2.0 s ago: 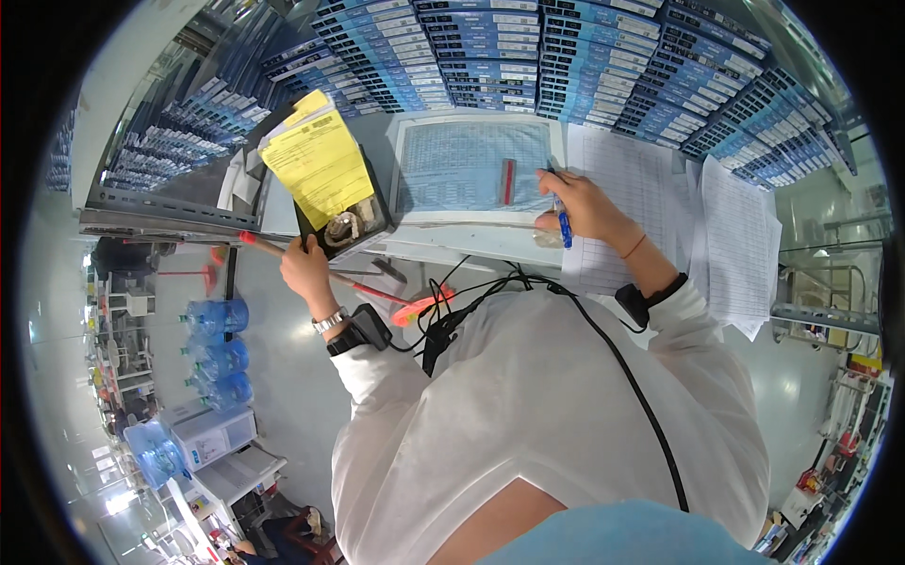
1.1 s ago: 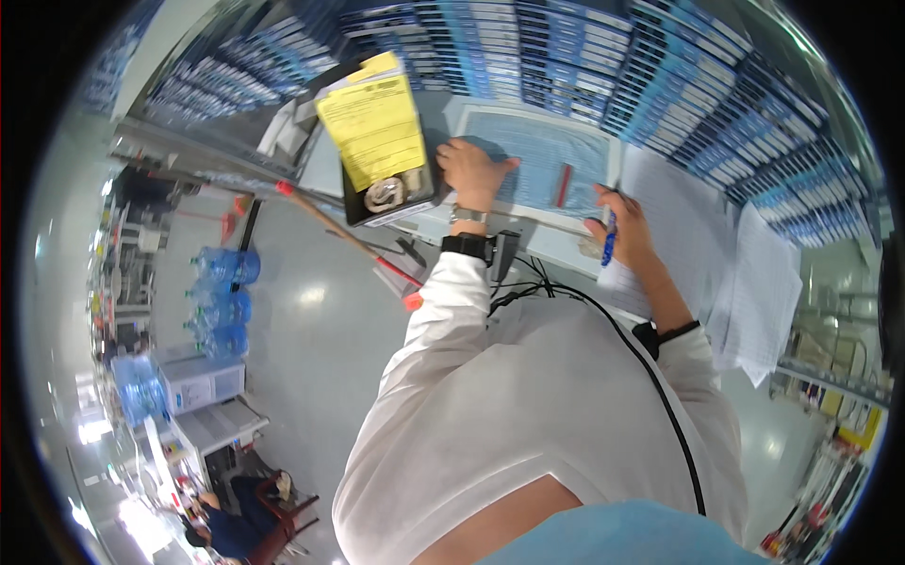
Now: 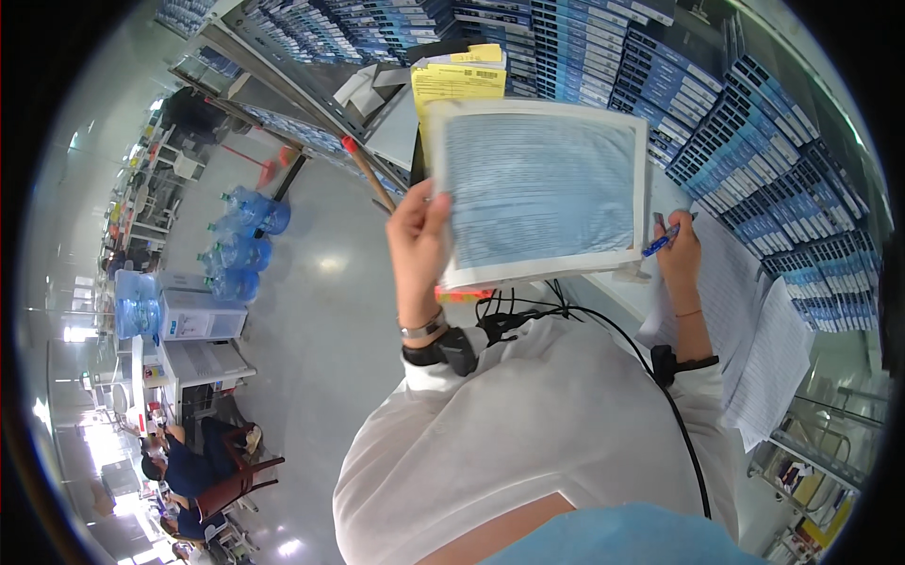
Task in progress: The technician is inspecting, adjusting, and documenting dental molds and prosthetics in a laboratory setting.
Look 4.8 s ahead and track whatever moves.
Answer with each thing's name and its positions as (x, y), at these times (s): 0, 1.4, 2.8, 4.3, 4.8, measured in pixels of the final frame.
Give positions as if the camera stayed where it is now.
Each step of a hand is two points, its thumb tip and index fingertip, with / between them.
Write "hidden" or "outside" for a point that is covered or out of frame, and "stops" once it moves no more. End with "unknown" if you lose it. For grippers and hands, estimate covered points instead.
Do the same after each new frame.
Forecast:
blue pad with white border: (540, 189) (641, 219) (613, 212) stops
blue pen: (665, 239) (753, 301) (770, 289) (749, 256) (708, 238)
small red strip: (659, 222) hidden (668, 248) hidden hidden
white dental model with teeth: (451, 177) (451, 177) (451, 177) (544, 201) (546, 199)
left hand: (449, 198)/(446, 181) (468, 222)/(453, 195) (604, 269)/(605, 248) (546, 206)/(538, 183) (551, 214)/(543, 191)
right hand: (659, 228)/(671, 220) (733, 263)/(731, 263) (744, 261)/(746, 269) (740, 238)/(740, 249) (723, 232)/(723, 221)

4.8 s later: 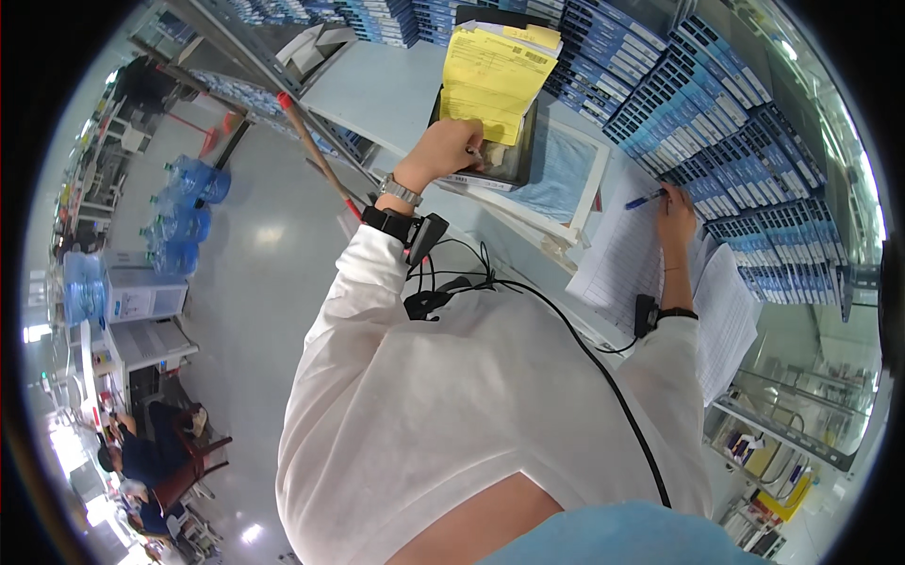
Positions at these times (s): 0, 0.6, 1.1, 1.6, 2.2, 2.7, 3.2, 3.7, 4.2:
black tray with yellow forms: (489, 117) (489, 117) (489, 104) (213, 239) (117, 246) (132, 160) (156, 84) (182, 51) (185, 49)
blue pen: (646, 199) (633, 212) (633, 212) hidden hidden hidden hidden hidden hidden
white dental model with teeth: (474, 153) (448, 222) (273, 323) (177, 338) (112, 276) (143, 168) (155, 120) (169, 80) (184, 48)
left hand: (477, 166)/(470, 143) (434, 265)/(403, 264) (205, 394)/(174, 379) (130, 370)/(115, 362) (89, 281)/(80, 277) (130, 170)/(129, 162) (175, 92)/(178, 89) (200, 56)/(202, 55) (185, 56)/(186, 54)
right hand: (663, 194)/(663, 184) (560, 266)/(575, 222) (499, 156)/(512, 140) (263, 281)/(259, 268) (145, 246)/(139, 247) (151, 189)/(147, 188) (166, 113)/(166, 108) (191, 74)/(192, 71) (189, 73)/(190, 69)

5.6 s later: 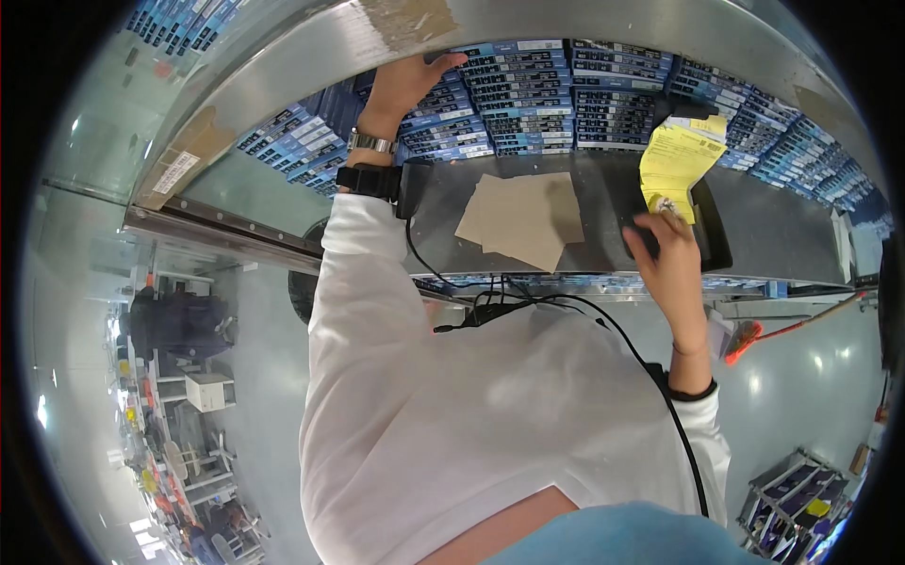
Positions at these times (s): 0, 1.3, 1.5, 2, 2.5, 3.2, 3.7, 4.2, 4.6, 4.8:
blue box of denture teeth: hidden (550, 199) (555, 223) (540, 213) stops
left hand: (468, 60)/(450, 31) (502, 80)/(499, 43) (525, 81)/(501, 37) (539, 270)/(515, 222) (485, 250)/(466, 230) (492, 254)/(454, 232) (494, 252)/(458, 235) stops
right hand: (634, 234)/(640, 221) (610, 227)/(603, 217) (593, 245)/(597, 238) (593, 240)/(580, 238) (589, 244)/(588, 235) (529, 201)/(531, 199) (533, 204)/(532, 203) (529, 241)/(531, 237) (527, 249)/(531, 236) (528, 245)/(528, 229)

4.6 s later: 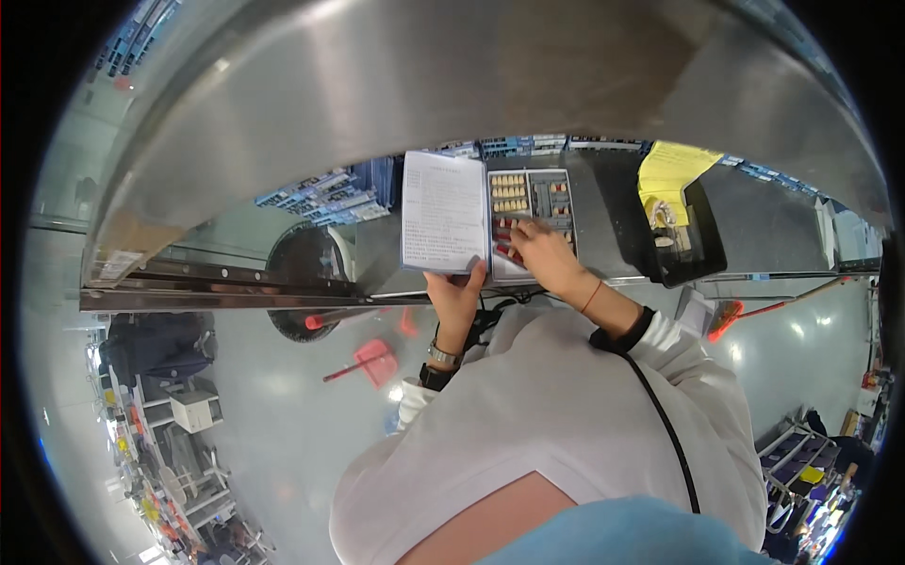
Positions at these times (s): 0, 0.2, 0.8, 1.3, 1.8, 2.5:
red strip of denture teeth: (505, 237) (504, 235) (550, 247) (588, 257) (613, 256) (704, 315)
left hand: (481, 262)/(445, 249) (480, 262)/(445, 250) (510, 269)/(495, 235) (519, 290)/(524, 263) (491, 267)/(507, 248) (497, 44)/(496, 14)
right hand: (515, 254)/(518, 240) (515, 250)/(515, 233) (588, 229)/(587, 221) (589, 246)/(582, 249) (622, 249)/(612, 256) (713, 309)/(698, 309)

